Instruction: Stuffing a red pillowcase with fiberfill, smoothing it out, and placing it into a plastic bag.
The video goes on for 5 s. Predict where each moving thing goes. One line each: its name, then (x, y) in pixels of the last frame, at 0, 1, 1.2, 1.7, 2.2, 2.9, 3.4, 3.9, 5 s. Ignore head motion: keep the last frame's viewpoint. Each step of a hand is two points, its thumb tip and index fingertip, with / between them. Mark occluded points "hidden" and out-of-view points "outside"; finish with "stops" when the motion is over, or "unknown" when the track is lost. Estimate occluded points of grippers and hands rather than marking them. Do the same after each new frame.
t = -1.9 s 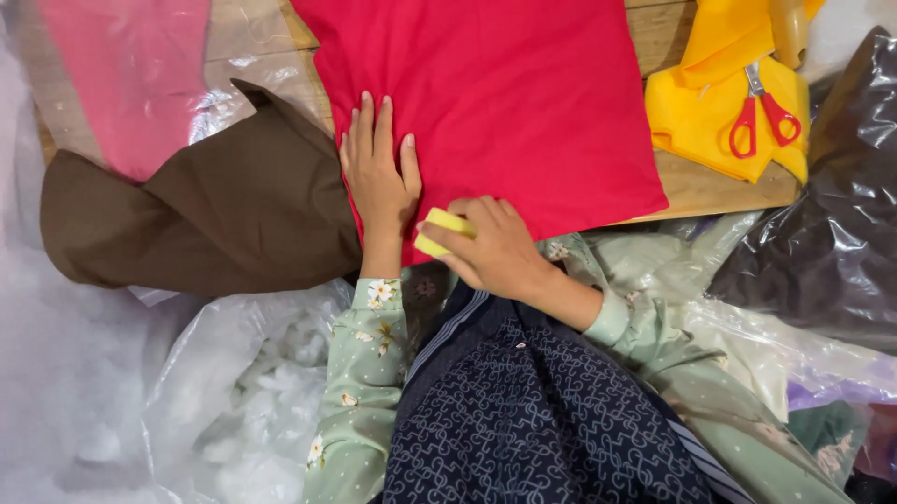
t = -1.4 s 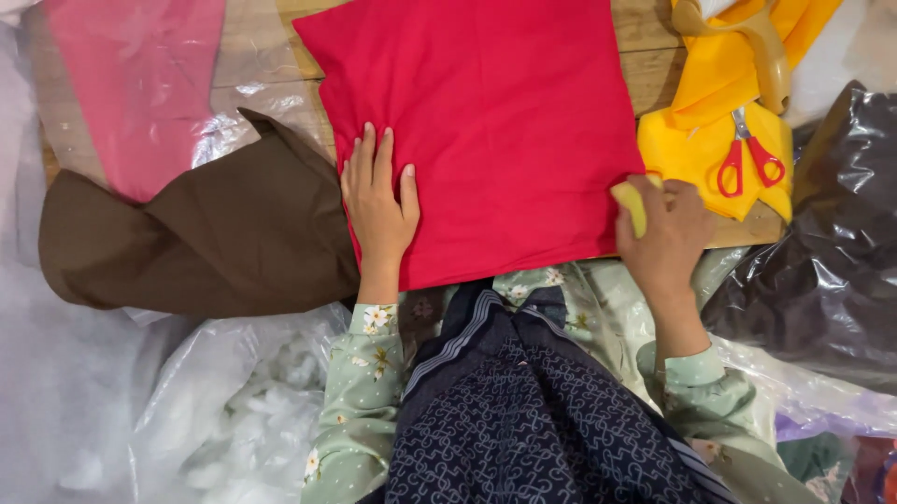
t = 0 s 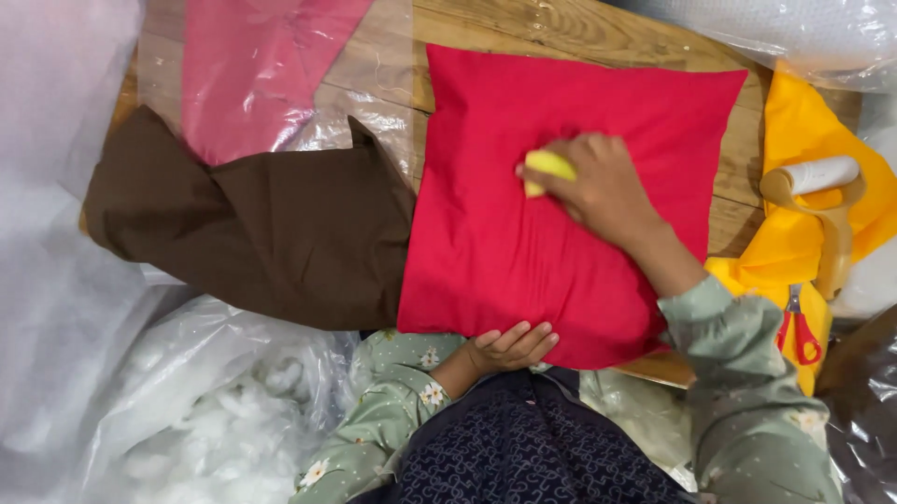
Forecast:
red pillow: (558, 203) (569, 197) (571, 199) (565, 206) (565, 201) (551, 204) (554, 201) (568, 210) (738, 391)
yellow sponge: (549, 171) (502, 275) (492, 298) (588, 43) (550, 237) (552, 291) (602, 269) (718, 290) outside
left hand: (544, 355)/(556, 336) (536, 352)/(542, 333) (550, 355)/(554, 336) (558, 353)/(561, 340) (540, 334)/(565, 322) (541, 344)/(556, 338) (540, 357)/(550, 339) (533, 360)/(544, 338) (472, 276)/(525, 235)

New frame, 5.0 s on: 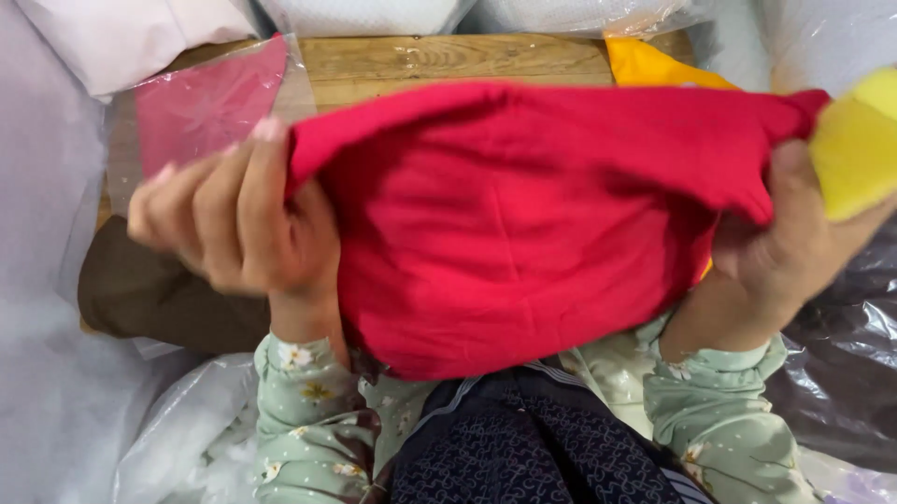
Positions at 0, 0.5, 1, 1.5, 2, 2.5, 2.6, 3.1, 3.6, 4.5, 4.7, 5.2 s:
red pillow: (521, 224) (471, 173) (466, 170) (458, 169) (465, 162) stops
yellow sponge: (855, 147) (538, 100) (593, 102) (527, 131) (488, 144) (468, 163) (481, 155) (479, 166) (563, 99) (472, 171) (548, 119) (482, 174)
left hand: (258, 160)/(282, 131) (477, 138)/(453, 86) (437, 133)/(411, 101) (436, 129)/(414, 100) (451, 134)/(458, 107) (456, 133)/(452, 103) (455, 133)/(451, 103) (461, 136)/(451, 105) stops
right hand: (777, 150)/(845, 111) (516, 113)/(547, 62) (581, 105)/(597, 71) (521, 146)/(516, 120) (482, 162)/(478, 132) (477, 164)/(476, 134) (477, 164)/(471, 135) (483, 173)/(486, 137) (549, 118)/(570, 75) (470, 184)/(471, 149) (535, 139)/(553, 102) (480, 185)/(469, 160)

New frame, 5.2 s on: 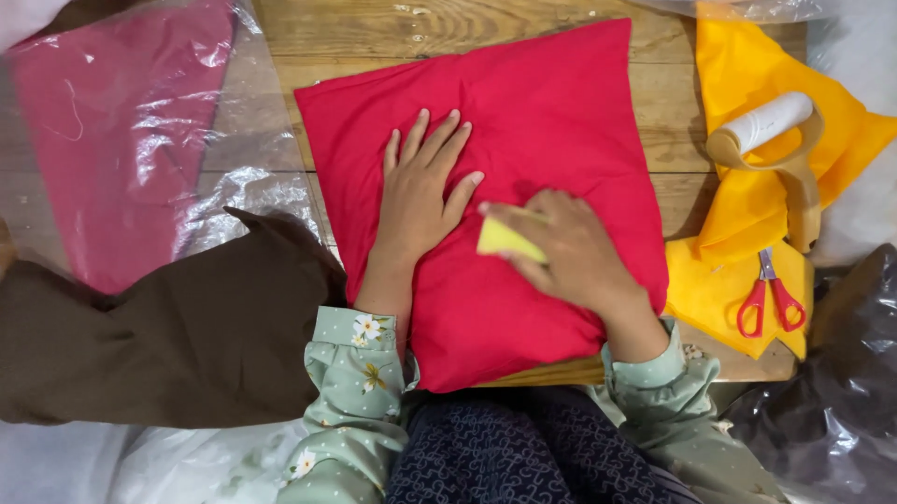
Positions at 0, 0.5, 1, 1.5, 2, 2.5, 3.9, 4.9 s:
red pillow: (488, 203) (491, 204) (485, 222) (490, 248) (491, 238) (486, 267) (471, 215) (517, 338)
yellow sponge: (512, 234) (486, 311) (661, 230) (597, 288) (485, 406) (698, 318) hidden (590, 307)
left hand: (480, 177)/(471, 128) (479, 176)/(469, 129) (472, 187)/(475, 152) (470, 336)/(439, 290) (472, 334)/(443, 291) (501, 400)/(497, 377) (486, 389)/(478, 352) (465, 318)/(385, 259)
right hand: (509, 251)/(495, 212) (493, 323)/(467, 282) (648, 242)/(672, 190) (581, 301)/(589, 270) (484, 422)/(470, 392) (672, 320)/(703, 290) unknown

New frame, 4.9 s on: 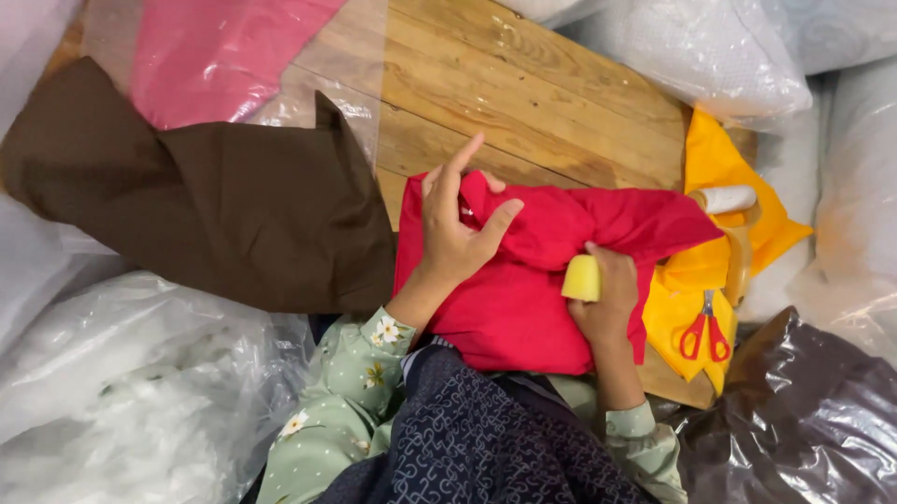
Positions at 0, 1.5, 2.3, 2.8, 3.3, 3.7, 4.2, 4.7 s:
red pillow: (530, 269) (557, 254) (552, 250) (539, 255) (562, 253) (566, 254) (673, 193) (606, 179)
yellow sponge: (582, 279) (571, 193) (681, 176) (628, 179) (572, 189) (684, 252) (842, 224) (664, 270)
left hand: (519, 206)/(474, 136) (469, 288)/(467, 286) (495, 274)/(471, 286) (492, 276)/(469, 293) (486, 274)/(467, 291) (479, 270)/(464, 289) (447, 226)/(437, 250) (524, 279)/(501, 252)
right hand: (577, 276)/(586, 243) (556, 214)/(558, 179) (664, 173)/(688, 147) (617, 175)/(633, 149) (556, 202)/(566, 171) (684, 239)/(696, 224) (779, 208)/(857, 191) (651, 267)/(664, 253)

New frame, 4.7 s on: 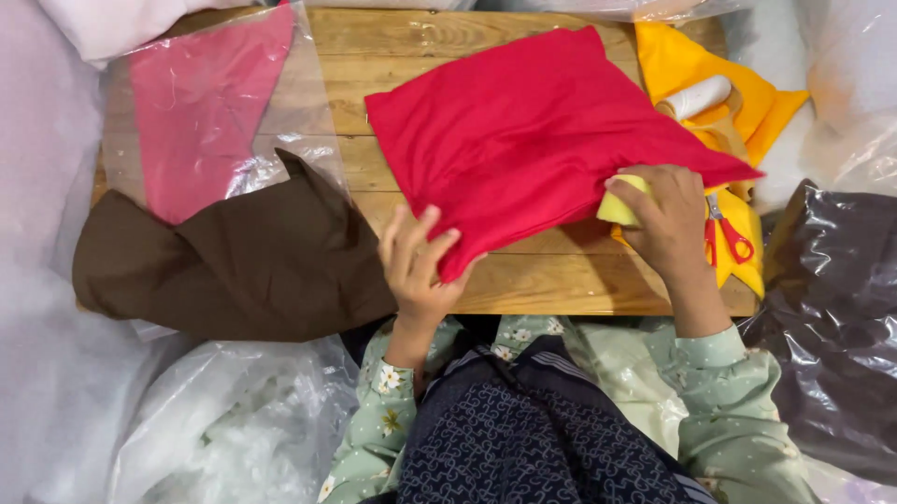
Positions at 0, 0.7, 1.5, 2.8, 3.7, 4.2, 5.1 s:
red pillow: (526, 140) (507, 153) (463, 144) (475, 191) (444, 195) (499, 197) (495, 185)
yellow sponge: (624, 200) (660, 196) (595, 228) (486, 309) (603, 217) (627, 234) (505, 334)
left hand: (481, 255)/(445, 238) (437, 281)/(436, 274) (347, 263)/(331, 241) (459, 325)/(467, 283) (344, 255)/(371, 244) (292, 135)/(301, 125) (499, 319)/(500, 301)
right hand: (614, 202)/(614, 185) (653, 187)/(664, 160) (575, 227)/(611, 179) (478, 323)/(480, 275) (595, 205)/(609, 180) (575, 235)/(603, 199) (491, 351)/(498, 320)

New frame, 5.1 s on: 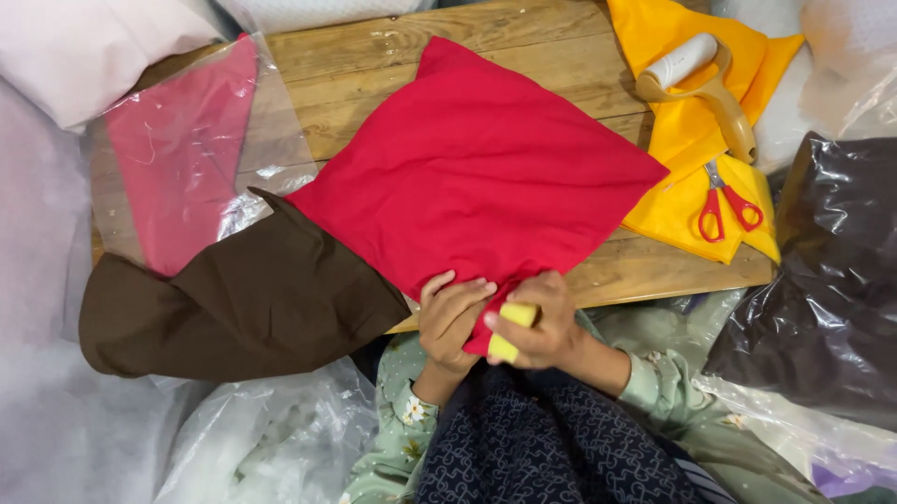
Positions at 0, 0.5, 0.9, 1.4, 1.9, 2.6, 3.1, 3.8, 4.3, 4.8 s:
red pillow: (476, 182) (468, 179) (449, 180) (423, 189) (424, 206) (458, 194) (478, 139) stops
yellow sponge: (512, 330) (497, 328) (581, 226) (644, 172) (637, 158) stops
clear plastic bag: (199, 151) (199, 151) (199, 151) (199, 151) (199, 151) (199, 151) (200, 154) (207, 120) (226, 149) (293, 176)
left hand: (497, 321)/(497, 301) (480, 320)/(483, 301) (418, 318)/(450, 300) (364, 299)/(377, 293) (447, 191)/(405, 137) (274, 132)/(257, 117) (308, 128)/(279, 133) outside/(58, 37) (3, 201)/(5, 197) (153, 244)/(102, 266)
right hand: (495, 354)/(499, 321) (492, 339)/(486, 291) (558, 240)/(566, 196) (617, 162)/(634, 134) (464, 157)/(456, 109) (498, 125)/(526, 78) (529, 99)/(561, 60) (525, 106)/(557, 70) (530, 102)/(564, 61) (544, 93)/(573, 42)

